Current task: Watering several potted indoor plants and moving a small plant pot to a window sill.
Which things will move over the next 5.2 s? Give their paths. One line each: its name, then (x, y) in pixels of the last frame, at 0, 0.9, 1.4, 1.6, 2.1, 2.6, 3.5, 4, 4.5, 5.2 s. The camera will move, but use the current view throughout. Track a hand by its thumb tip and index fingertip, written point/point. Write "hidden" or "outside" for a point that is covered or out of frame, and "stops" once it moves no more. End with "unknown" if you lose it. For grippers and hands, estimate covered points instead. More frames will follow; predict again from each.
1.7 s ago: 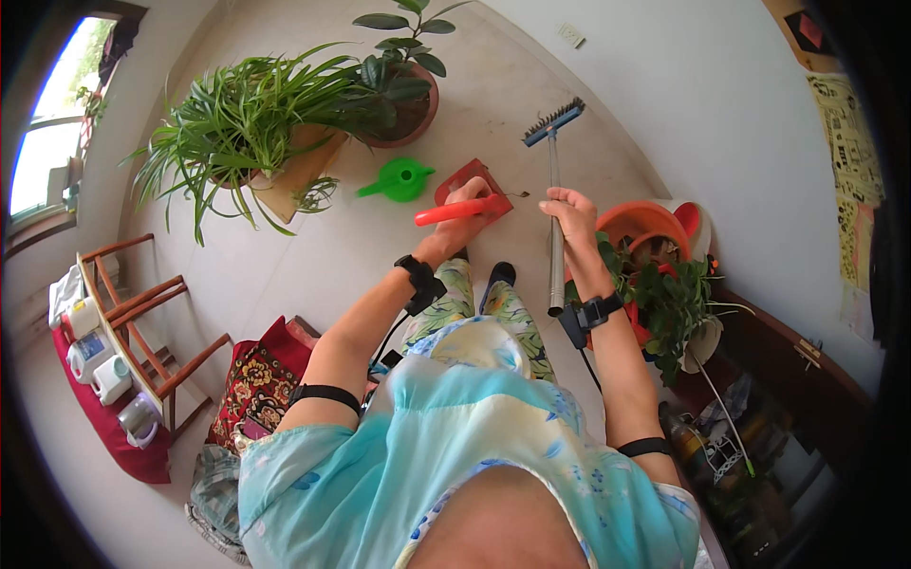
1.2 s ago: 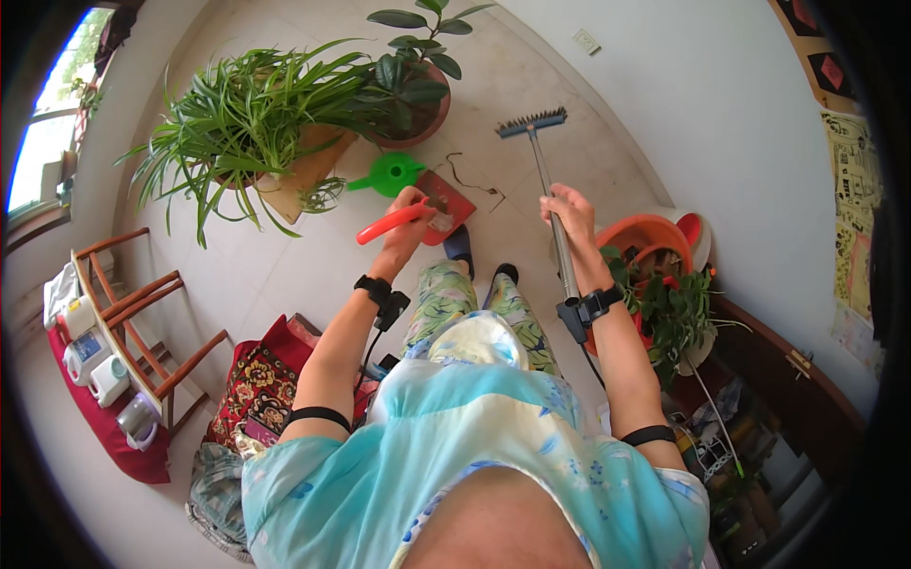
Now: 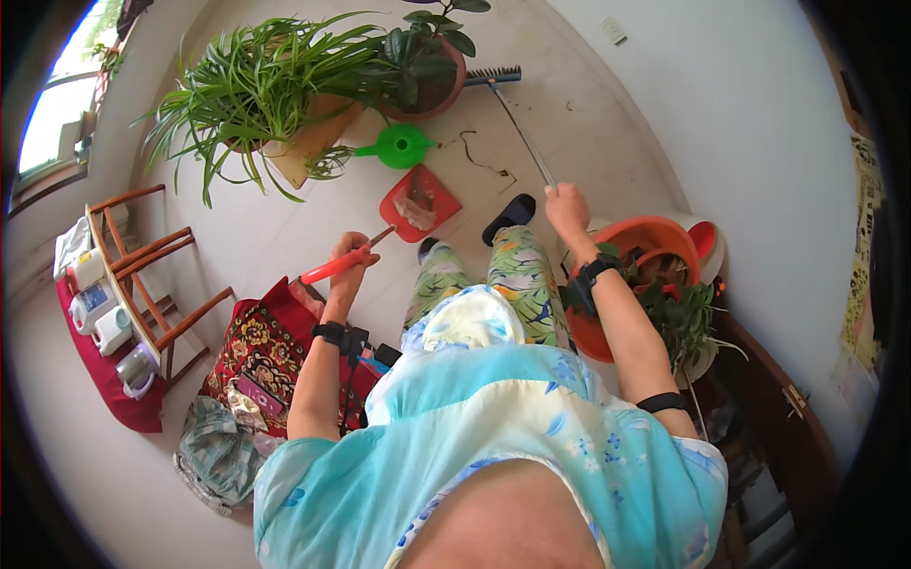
red long-handled dustpan: (419, 203) (370, 231) (383, 234) (381, 239) (361, 250) (329, 256) (285, 281) (285, 277) (305, 264) (317, 262)
blue broom with metal handle: (491, 80) (467, 171) (409, 227) (378, 243) (459, 188) (333, 258) (272, 207) (275, 210) (360, 221) (319, 255)
left hand: (375, 257)/(365, 244) (340, 282)/(327, 263) (344, 285)/(330, 264) (343, 284)/(328, 264) (316, 271)/(310, 266) (304, 280)/(297, 275) (262, 319)/(262, 317) (266, 322)/(267, 323) (280, 297)/(277, 298) (292, 293)/(287, 288)
right hand: (548, 189)/(556, 197) (528, 290)/(532, 278) (483, 315)/(486, 320) (493, 326)/(486, 321) (504, 275)/(502, 274) (431, 347)/(436, 333) (333, 256)/(340, 253) (350, 259)/(356, 256) (443, 346)/(451, 331) (408, 365)/(410, 355)

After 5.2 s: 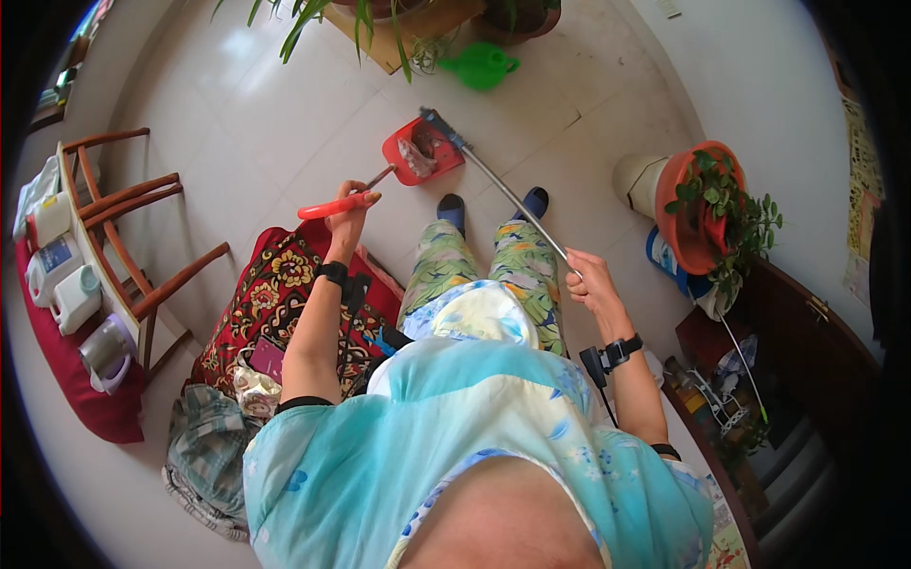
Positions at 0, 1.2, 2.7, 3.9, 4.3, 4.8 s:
red long-handled dustpan: (420, 152) (450, 192) (351, 177) (605, 113) (635, 81) (646, 52)
blue broom with metal handle: (446, 131) (593, 210) (374, 181) (684, 69) (647, 26) (668, 61)
left hand: (377, 194)/(364, 191) (369, 204)/(366, 201) (305, 200)/(302, 203) (533, 97)/(534, 93) (590, 75)/(582, 73) (613, 44)/(604, 42)
right hand: (571, 257)/(561, 251) (610, 331)/(605, 327) (469, 223)/(477, 232) (666, 192)/(666, 206) (669, 121)/(671, 132) (714, 145)/(712, 149)

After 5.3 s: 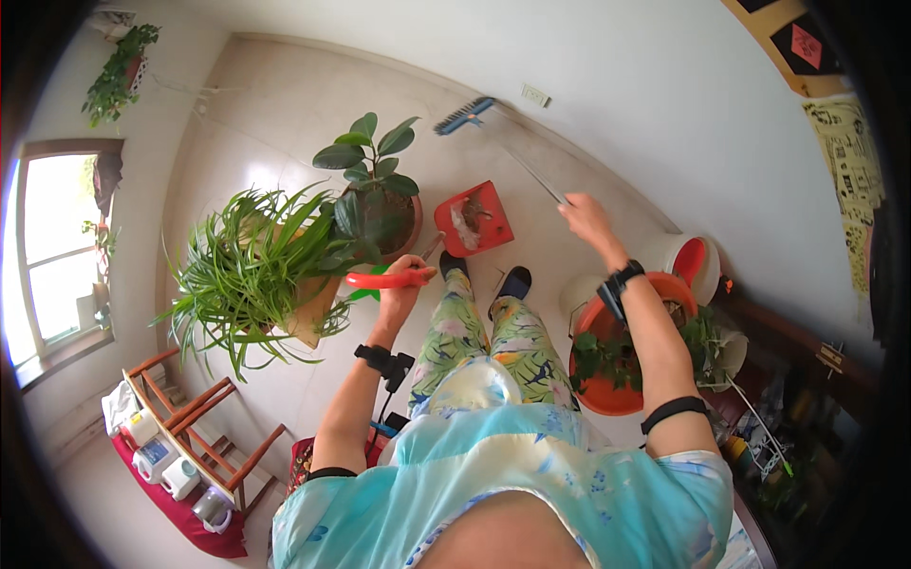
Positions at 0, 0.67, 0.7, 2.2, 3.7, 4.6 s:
red long-handled dustpan: (473, 220) (473, 173) (473, 172) (519, 173) (521, 168) (525, 167)
blue broom with metal handle: (467, 117) (498, 131) (507, 137) (678, 213) (696, 216) (666, 199)
left hand: (433, 271)/(424, 271) (438, 213)/(428, 212) (438, 210)/(429, 209) (431, 164)/(412, 146) (442, 151)/(426, 141) (437, 159)/(420, 149)
right hand: (561, 208)/(568, 213) (573, 238)/(576, 228) (575, 248)/(578, 238) (661, 289)/(659, 293) (630, 225)/(626, 231) (612, 237)/(616, 242)

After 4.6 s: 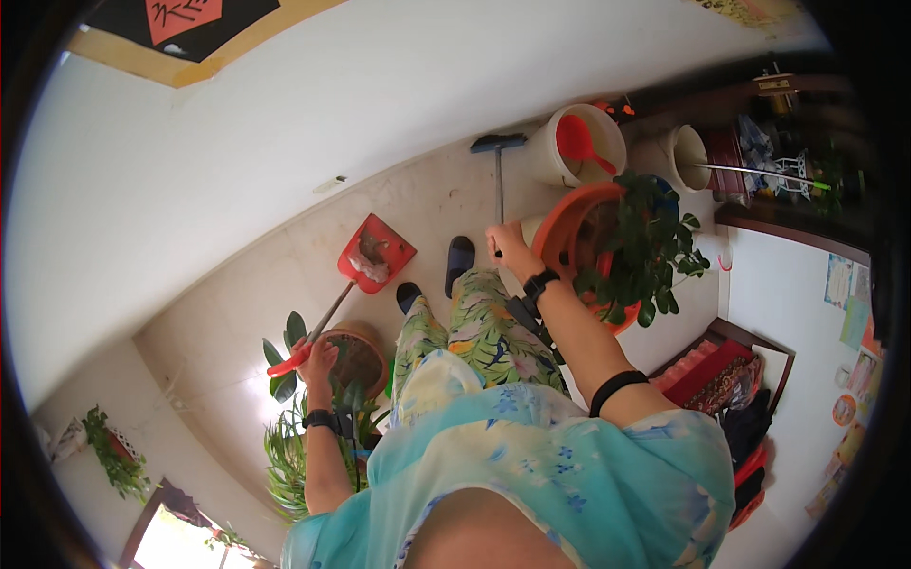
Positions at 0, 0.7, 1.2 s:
blue broom with metal handle: (498, 144) (486, 172) (456, 167)
right hand: (488, 231)/(494, 234) (510, 262)/(512, 268) (504, 261)/(507, 264)

